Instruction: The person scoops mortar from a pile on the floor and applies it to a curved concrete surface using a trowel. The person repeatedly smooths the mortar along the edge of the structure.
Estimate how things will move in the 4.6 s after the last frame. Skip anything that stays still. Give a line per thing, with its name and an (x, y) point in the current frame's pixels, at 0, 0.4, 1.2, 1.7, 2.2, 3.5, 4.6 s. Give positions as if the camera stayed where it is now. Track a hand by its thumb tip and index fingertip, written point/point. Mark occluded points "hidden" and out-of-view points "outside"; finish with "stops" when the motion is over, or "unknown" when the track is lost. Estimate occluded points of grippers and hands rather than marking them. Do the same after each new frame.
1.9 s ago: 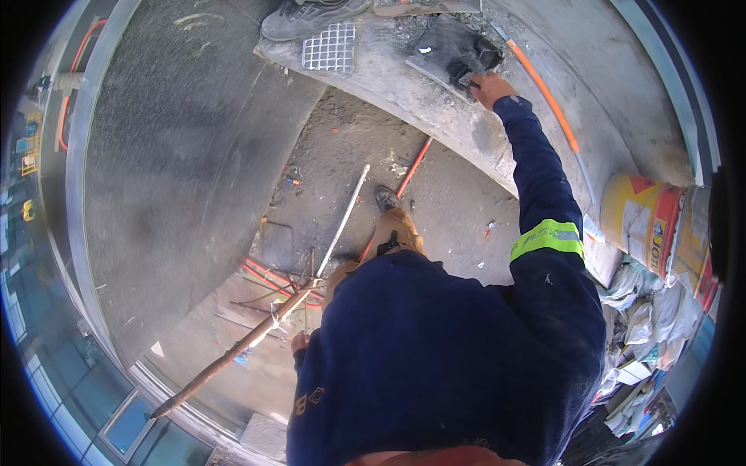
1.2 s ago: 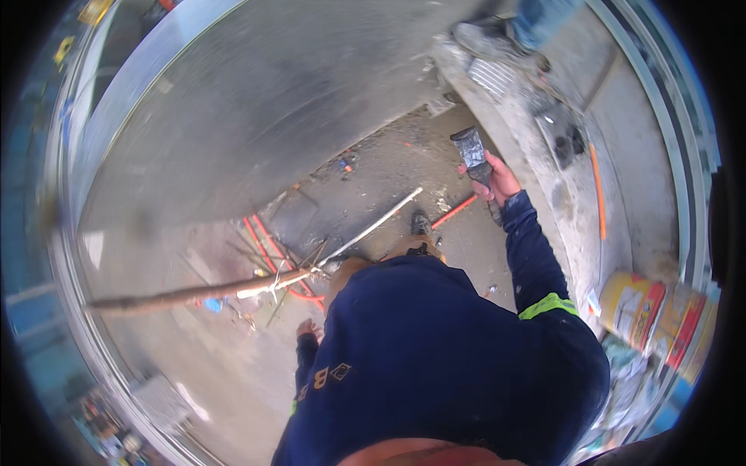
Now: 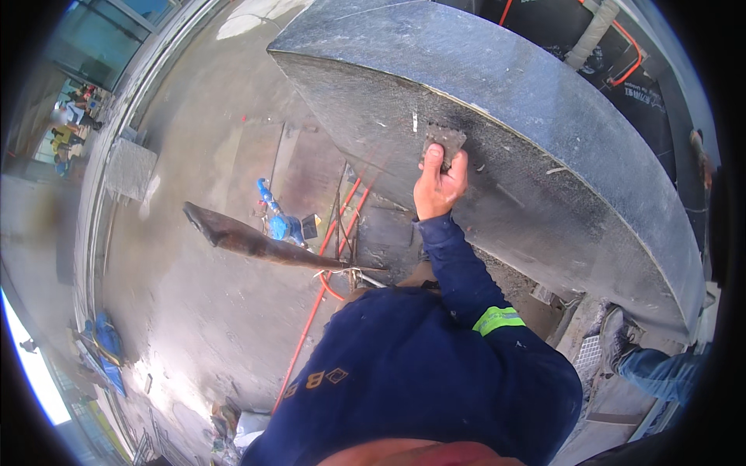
small metal trowel (putty knife) with dark handle: (442, 149) (435, 112) (437, 113) (452, 116) (460, 114) (436, 110) (496, 144)
left hand: (329, 343)/(325, 339) (279, 334)/(277, 329) (284, 334)/(281, 329) (284, 341)/(279, 334) (289, 336)/(283, 332) (303, 328)/(300, 322) (298, 325)/(296, 318)
right hand: (431, 146)/(436, 146) (431, 105)/(436, 114) (434, 105)/(434, 115) (451, 110)/(448, 119) (460, 107)/(458, 121) (433, 107)/(446, 121) (497, 145)/(508, 152)

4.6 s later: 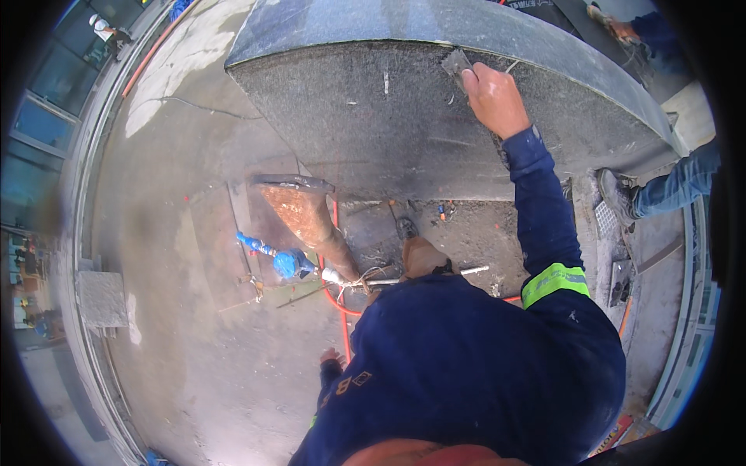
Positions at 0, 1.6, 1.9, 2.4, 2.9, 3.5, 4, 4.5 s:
small metal trowel (putty knife) with dark handle: (463, 73) (426, 85) (429, 70) (451, 68) (483, 75) (423, 80) (423, 75) (439, 101)
left hand: (341, 356)/(334, 352) (342, 364)/(334, 361) (347, 361)/(340, 358) (343, 356)/(336, 353) (342, 355)/(335, 351) (331, 375)/(324, 371) (335, 373)/(328, 369) (341, 358)/(336, 355)
right hand: (465, 73)/(473, 77) (428, 84)/(439, 94) (428, 71)/(441, 79) (452, 66)/(466, 77) (486, 75)/(496, 85) (428, 74)/(420, 89) (427, 65)/(422, 83) (443, 84)/(444, 107)

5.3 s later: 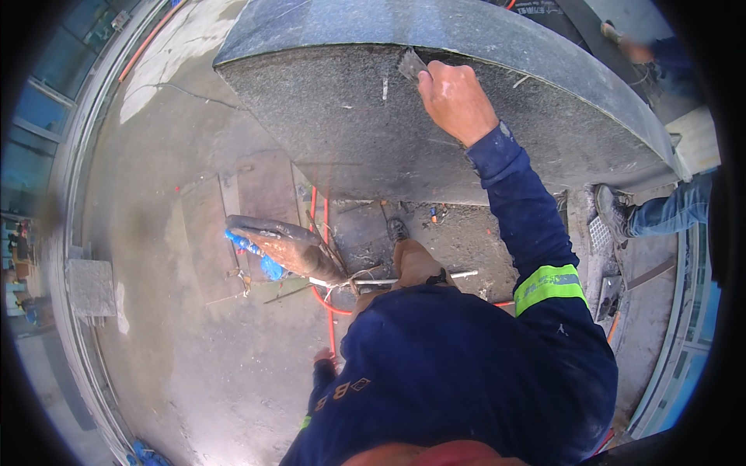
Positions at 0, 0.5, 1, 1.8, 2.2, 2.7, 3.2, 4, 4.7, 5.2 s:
small metal trowel (putty knife) with dark handle: (418, 73) (447, 77) (481, 89) (465, 107) (474, 121) (507, 99) (518, 111) (515, 59) (517, 117) (428, 97)
left hand: (324, 346)/(327, 348) (324, 343)/(325, 344) (320, 340)/(323, 342) (320, 347)/(321, 349) (316, 353)/(317, 355) (316, 347)/(317, 349) (321, 341)/(323, 344) (338, 338)/(341, 344) (324, 339)/(327, 342) (311, 395)/(305, 393)
right hand: (421, 74)/(435, 84) (450, 77)/(464, 89) (483, 91)/(487, 93) (474, 99)/(457, 107) (483, 103)/(459, 106) (489, 96)/(510, 85) (509, 120)/(520, 90) (531, 67)/(522, 62) (533, 120)/(509, 97) (408, 100)/(440, 83)

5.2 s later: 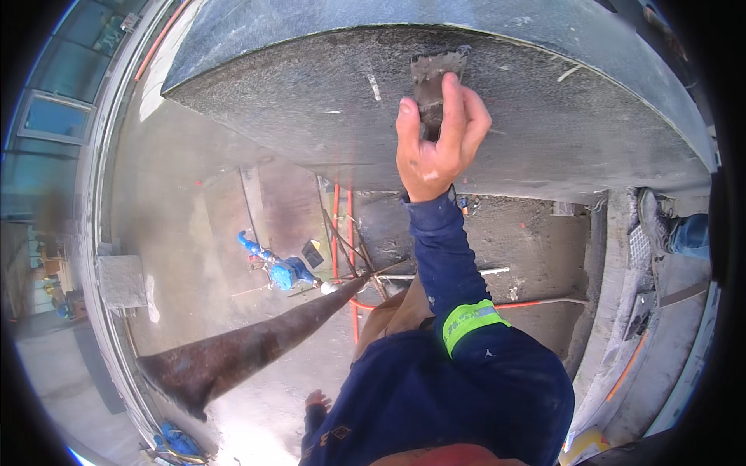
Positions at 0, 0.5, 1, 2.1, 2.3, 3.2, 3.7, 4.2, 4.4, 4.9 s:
small metal trowel (putty knife) with dark handle: (435, 96) (426, 78) (430, 75) (408, 66) (399, 96) (427, 61) (442, 62) (484, 65) (505, 70) (489, 107)
left hand: (328, 393)/(323, 390) (332, 405)/(323, 399) (329, 402)/(321, 398) (324, 395)/(319, 391) (326, 399)/(319, 392) (346, 351)/(344, 347) (340, 352)/(342, 352) (335, 350)/(337, 351) stops
right hand: (408, 101)/(450, 75) (395, 79)/(433, 60) (399, 78)/(442, 59) (382, 74)/(418, 49) (377, 110)/(408, 79) (452, 100)/(412, 49) (472, 99)/(438, 48) (505, 108)/(488, 58) (525, 115)/(507, 61) (472, 119)/(495, 90)

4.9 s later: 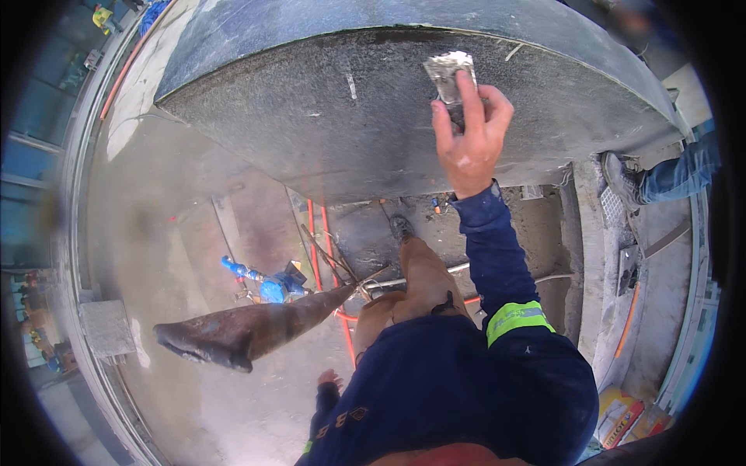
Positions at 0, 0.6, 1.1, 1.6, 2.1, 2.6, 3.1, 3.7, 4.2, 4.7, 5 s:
small metal trowel (putty knife) with dark handle: (453, 91) (416, 48) (448, 51) (479, 98) (410, 61) (434, 57) (440, 65) (482, 110) (437, 76) (430, 73) (449, 137)
left hand: (331, 368)/(333, 369) (342, 359)/(344, 360) (335, 364)/(337, 365) (335, 369)/(335, 370) (344, 374)/(340, 374) (347, 374)/(341, 374) (340, 373)/(340, 373) (343, 367)/(344, 367) (335, 382)/(335, 381) (339, 382)/(338, 381) (346, 373)/(346, 373)
right hand: (440, 104)/(457, 75) (446, 86)/(418, 44) (479, 91)/(455, 46) (460, 109)/(480, 79) (439, 97)/(413, 58) (470, 94)/(435, 50) (471, 107)/(445, 63) (499, 105)/(466, 86) (414, 84)/(445, 62) (409, 87)/(436, 59) (441, 152)/(452, 116)

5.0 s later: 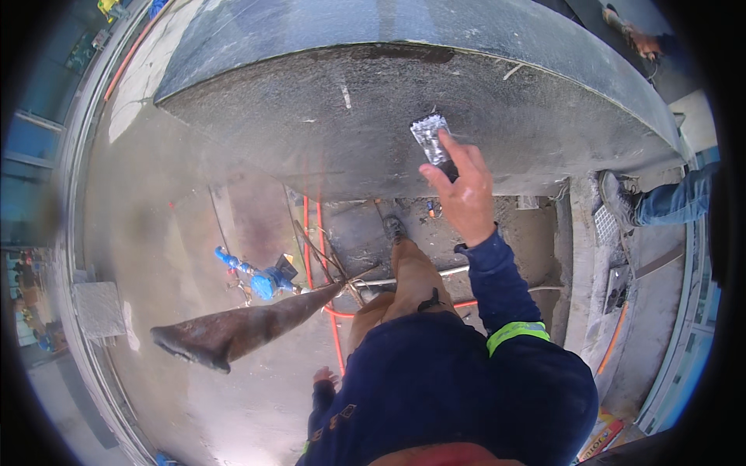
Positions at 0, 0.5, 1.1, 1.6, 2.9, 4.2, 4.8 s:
small metal trowel (putty knife) with dark handle: (438, 151) (432, 134) (403, 95) (410, 84) (391, 91) (453, 85) (496, 93)
left hand: (331, 369)/(331, 368) (350, 356)/(353, 356) (353, 354)/(355, 354) (354, 352)/(357, 353) (350, 358)/(352, 356) (347, 357)/(349, 356) (346, 353)/(349, 354)
right hand: (429, 166)/(442, 131) (421, 116)/(431, 118) (389, 76)/(411, 75) (394, 62)/(411, 61) (384, 72)/(404, 72) (449, 70)/(461, 74) (492, 78)/(506, 88)

